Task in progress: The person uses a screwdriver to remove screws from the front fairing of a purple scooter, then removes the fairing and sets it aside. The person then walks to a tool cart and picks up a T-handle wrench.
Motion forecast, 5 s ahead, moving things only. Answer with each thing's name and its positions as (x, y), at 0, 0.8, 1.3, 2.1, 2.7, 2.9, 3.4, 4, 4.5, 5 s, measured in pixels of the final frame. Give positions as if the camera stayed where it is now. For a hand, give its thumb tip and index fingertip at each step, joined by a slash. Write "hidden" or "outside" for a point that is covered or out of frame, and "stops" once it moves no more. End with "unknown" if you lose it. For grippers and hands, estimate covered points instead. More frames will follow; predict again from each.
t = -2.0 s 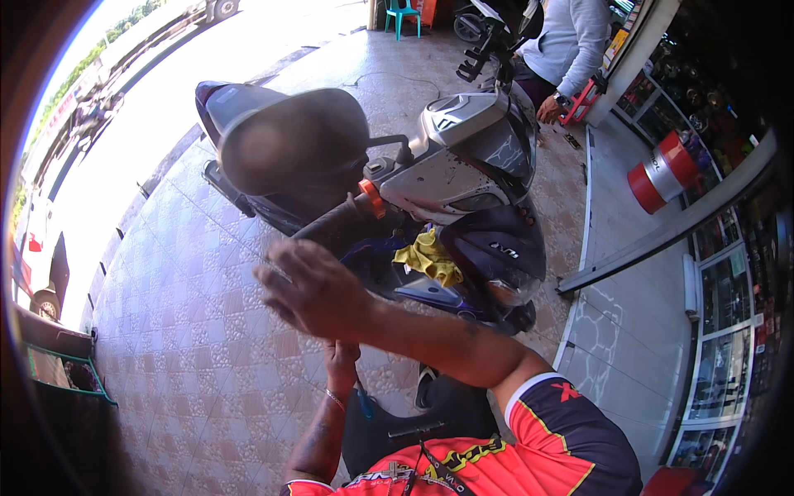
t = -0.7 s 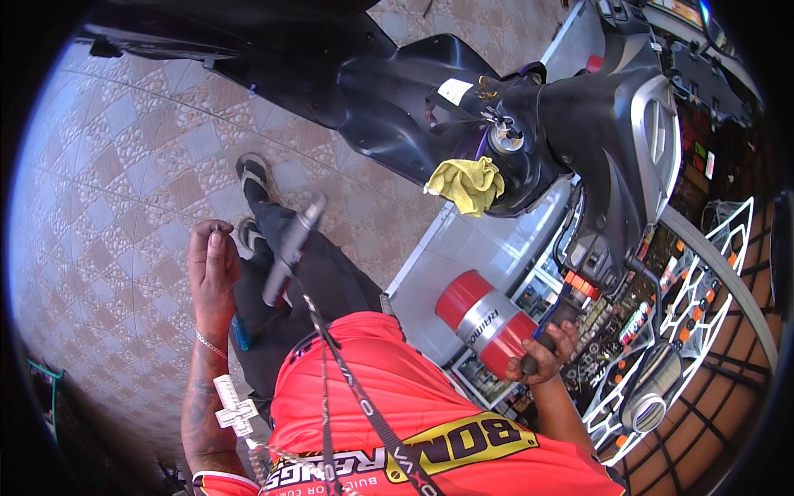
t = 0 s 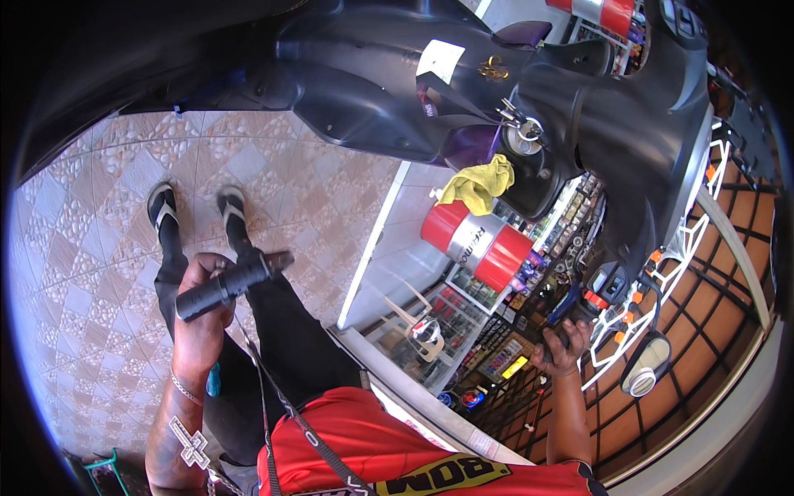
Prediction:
blue-handled screwdriver: (213, 379) (213, 379) (213, 379) (213, 379) (213, 379) (213, 379) (213, 379) (260, 311) (261, 311) (271, 290)
purple scooter's handlebar assembly: (645, 149) (635, 144) (637, 147) (614, 220) (644, 150) (650, 162) (637, 170) stops
small screws: (222, 317) (215, 290) (202, 284) (219, 281) (234, 278) (244, 298) (328, 350) (420, 269) (358, 197) (294, 195)
left hand: (226, 275)/(231, 276) (217, 299)/(222, 300) (204, 292)/(210, 293) (217, 280)/(214, 272) (235, 285)/(241, 286) (248, 306)/(253, 307) (333, 354)/(332, 348) (422, 278)/(420, 277) (359, 211)/(363, 213) (298, 203)/(304, 206)
right hand: (538, 346)/(545, 334) (530, 335)/(534, 328) (534, 336)/(539, 327) (528, 345)/(534, 339) (521, 331)/(531, 328) (524, 328)/(538, 322) (422, 349)/(441, 331) (305, 347)/(292, 326) (291, 325)/(284, 308) (291, 314)/(285, 298)

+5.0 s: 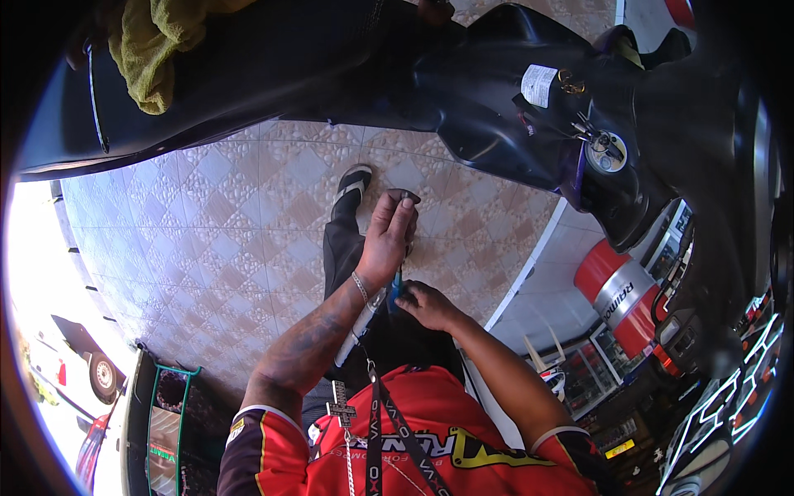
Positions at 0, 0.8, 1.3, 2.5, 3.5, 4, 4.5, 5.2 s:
blue-handled screwdriver: (397, 284) (446, 257) (494, 281) (584, 266) (625, 209) (601, 199) (577, 215) (554, 266)
purple scooter's handlebar assembly: (707, 174) (707, 174) (707, 174) (707, 174) (707, 174) (707, 174) (707, 174) (727, 163)
small screws: (407, 196) (430, 229) hidden hidden hidden hidden hidden hidden
left hand: (408, 203)/(414, 206) (430, 235)/(438, 232) (515, 312)/(518, 302) (654, 309)/(660, 299) (695, 283)/(699, 264) (648, 267)/(632, 243) (632, 360)/(660, 320) (586, 373)/(596, 358)
right hand: (399, 301)/(401, 289) (469, 304)/(469, 292) (525, 341)/(525, 331) (610, 311)/(599, 307) (671, 260)/(664, 251) (662, 241)/(653, 235) (645, 254)/(636, 257) (695, 285)/(666, 283)

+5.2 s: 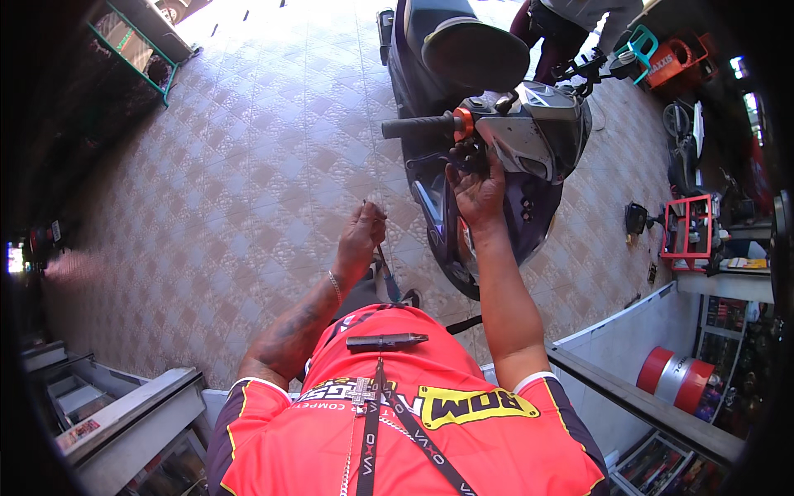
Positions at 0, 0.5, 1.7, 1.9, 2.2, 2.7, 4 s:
blue-handled screwdriver: (386, 270) (342, 245) (338, 240) (339, 239) (339, 241) (337, 244) (346, 248)
purple scooter's handlebar assembly: (533, 130) (537, 138) (537, 144) (535, 144) (537, 146) (537, 143) (535, 124)
left hand: (366, 204)/(378, 222) (335, 184)/(345, 199) (332, 176)/(340, 192) (335, 176)/(342, 192) (332, 177)/(337, 192) (329, 179)/(337, 195) (342, 182)/(350, 195)
right hand: (495, 153)/(475, 139) (519, 150)/(494, 134) (527, 149)/(501, 134) (530, 151)/(507, 137) (530, 154)/(508, 138) (542, 165)/(509, 137) (544, 152)/(523, 144)

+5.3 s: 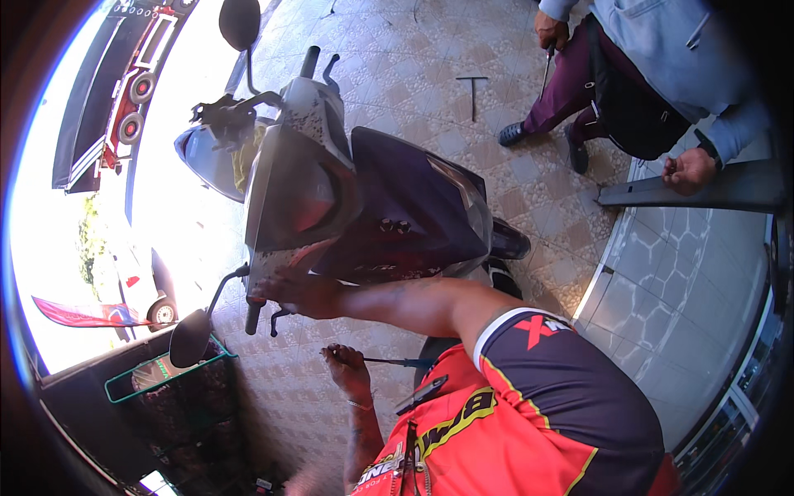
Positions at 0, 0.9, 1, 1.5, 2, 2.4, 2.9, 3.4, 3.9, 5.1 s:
blue-handled screwdriver: (399, 362) (442, 362) (442, 357) (437, 350) (436, 345) (437, 342) (429, 322) (472, 261) (470, 155) (423, 146)
purple scooter's handlebar assembly: (298, 186) (348, 137) (348, 137) (292, 166) (277, 171) (287, 194) (287, 194) (287, 194) (288, 194) (309, 203)
small screws: (335, 353) (385, 338) (386, 332) (388, 324) (383, 319) (379, 315) hidden hidden hidden hidden
left hand: (322, 349)/(336, 350) (373, 335)/(388, 336) (375, 329)/(390, 332) (379, 321)/(392, 324) (379, 318)/(390, 319) (367, 310)/(383, 314) (361, 280)/(380, 285) (376, 202)/(388, 188) (345, 111)/(308, 111) (320, 106)/(303, 106)
right hand: (285, 307)/(259, 295) (375, 189)/(363, 191) (388, 152)/(378, 157) (340, 125)/(326, 121) (326, 123)/(315, 115) (399, 218)/(394, 229) (434, 347)/(431, 333) (482, 268)/(476, 262) (488, 165)/(484, 167) (442, 148)/(443, 156)

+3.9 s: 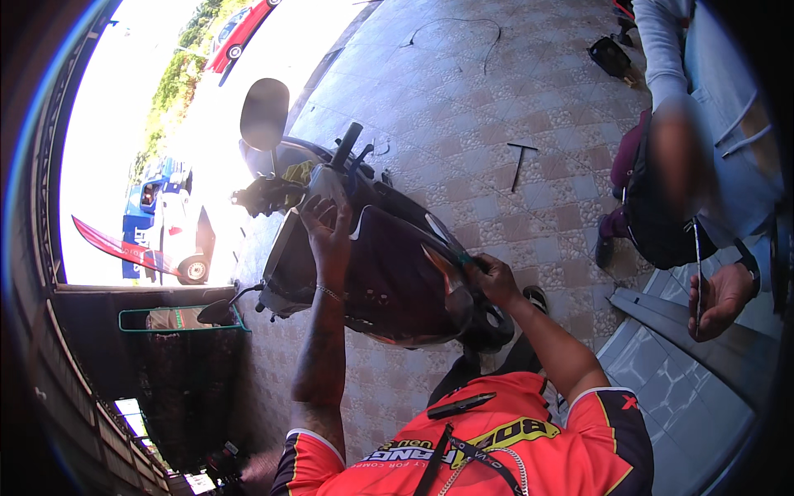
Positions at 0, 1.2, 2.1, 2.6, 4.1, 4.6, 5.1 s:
blue-handled screwdriver: (457, 252) (417, 236) (406, 227) (405, 238) (407, 235) (401, 223) (411, 230)
purple scooter's handlebar assembly: (304, 248) (325, 251) (330, 254) stops
left hand: (346, 208)/(322, 198) (343, 182)/(332, 175) stops
right hand: (468, 265)/(468, 264) (429, 244)/(435, 247) (426, 239)/(426, 234) (422, 247)/(417, 252) (425, 241)/(421, 245) (419, 237)/(418, 221) (431, 229)/(426, 236)

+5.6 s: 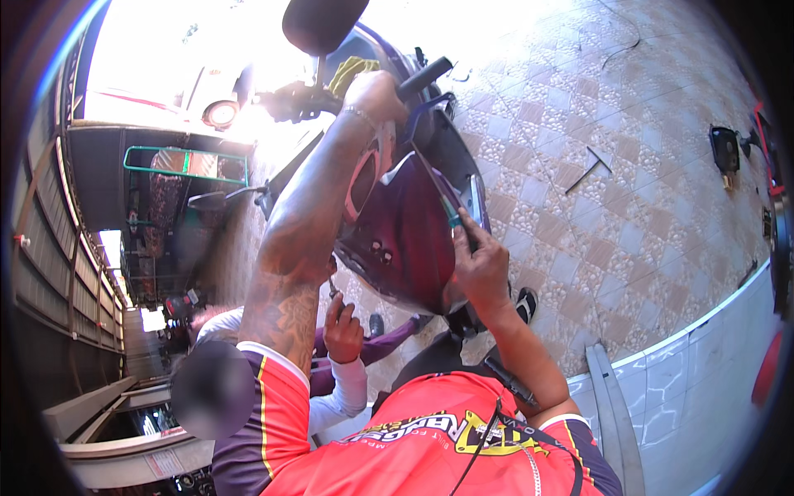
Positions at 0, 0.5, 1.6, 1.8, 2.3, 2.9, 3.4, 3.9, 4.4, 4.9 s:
blue-handled screwdriver: (447, 205) (444, 211) (572, 376) (567, 394) (656, 249) (591, 256) (585, 198) (589, 224) (579, 229) (586, 127)
black T-handle wrench: (584, 174) (584, 174) (584, 174) (584, 174) (584, 174) (584, 174) (584, 174) (584, 174) (590, 175) (592, 98)
purple scooter's handlebar assembly: (362, 180) (357, 181) (315, 177) (313, 176) (314, 178) (331, 170) stops
left hand: (400, 118)/(392, 100) (402, 118)/(392, 99) (409, 111)/(401, 85) (411, 110)/(400, 79) (404, 117)/(375, 81) (540, 203)/(523, 175) (585, 209)/(574, 221) (597, 225)/(591, 236) (589, 230)/(584, 242) (603, 135)/(592, 146)
right hand: (461, 231)/(463, 214) (456, 231)/(457, 220) (568, 390)/(572, 392) (567, 403)/(564, 407) (657, 264)/(660, 263) (609, 262)/(605, 249) (591, 171)/(587, 179) (600, 177)/(605, 184) (589, 175)/(593, 182) (591, 115)/(589, 121)

